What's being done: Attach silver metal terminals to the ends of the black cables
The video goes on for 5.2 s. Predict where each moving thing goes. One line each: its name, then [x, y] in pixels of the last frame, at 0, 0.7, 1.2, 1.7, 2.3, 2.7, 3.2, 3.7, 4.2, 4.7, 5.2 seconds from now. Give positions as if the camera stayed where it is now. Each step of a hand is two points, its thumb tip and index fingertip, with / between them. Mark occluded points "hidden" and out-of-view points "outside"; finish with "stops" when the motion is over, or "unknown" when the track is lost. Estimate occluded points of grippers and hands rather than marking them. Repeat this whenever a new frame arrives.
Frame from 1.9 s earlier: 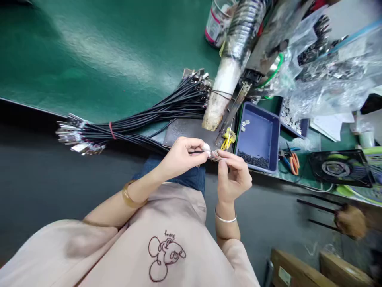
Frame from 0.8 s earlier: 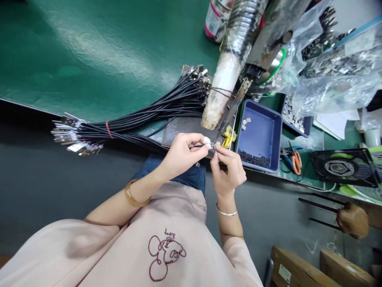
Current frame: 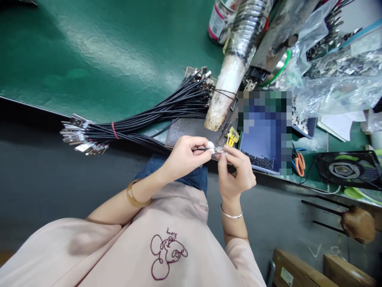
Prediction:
small silver metal terminal shell: hidden hidden hidden hidden hidden hidden hidden [246, 138] [232, 150] [219, 148] [215, 150]
left hand: [212, 153]/[211, 157] [213, 147]/[210, 154] [213, 152]/[212, 154] [213, 149]/[212, 150] [211, 154]/[211, 157] [210, 158]/[209, 162] [210, 156]/[208, 159] [210, 156]/[207, 158] [211, 155]/[205, 155] [210, 156]/[203, 157] [209, 157]/[202, 160]
right hand: [220, 155]/[221, 156] [219, 151]/[218, 154] [221, 154]/[221, 158] [220, 149]/[217, 153] [240, 159]/[241, 157] [229, 153]/[228, 156] [245, 139]/[244, 142] [247, 139]/[246, 139] [232, 151]/[233, 151] [220, 148]/[214, 156] [215, 148]/[215, 161]

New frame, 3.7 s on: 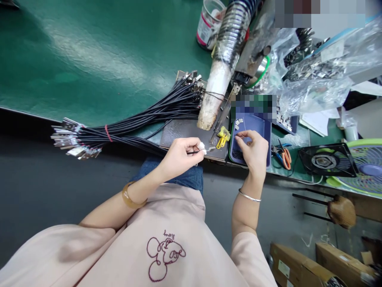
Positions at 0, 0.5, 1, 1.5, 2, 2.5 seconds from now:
small silver metal terminal shell: [237, 136] [224, 148] [212, 146] [208, 149] [212, 152] [212, 149]
right hand: [238, 138]/[237, 137] [224, 149]/[225, 148] [213, 147]/[208, 155] [208, 146]/[209, 160] [235, 158]/[228, 148] [241, 159]/[248, 150]

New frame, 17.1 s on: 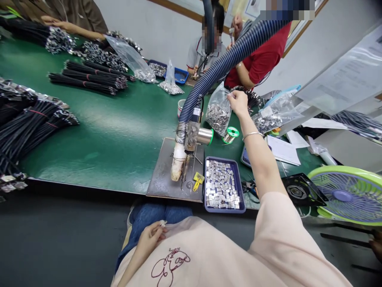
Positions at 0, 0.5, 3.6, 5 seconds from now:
right hand: [230, 93]/[228, 99] [222, 112]/[229, 104] unknown

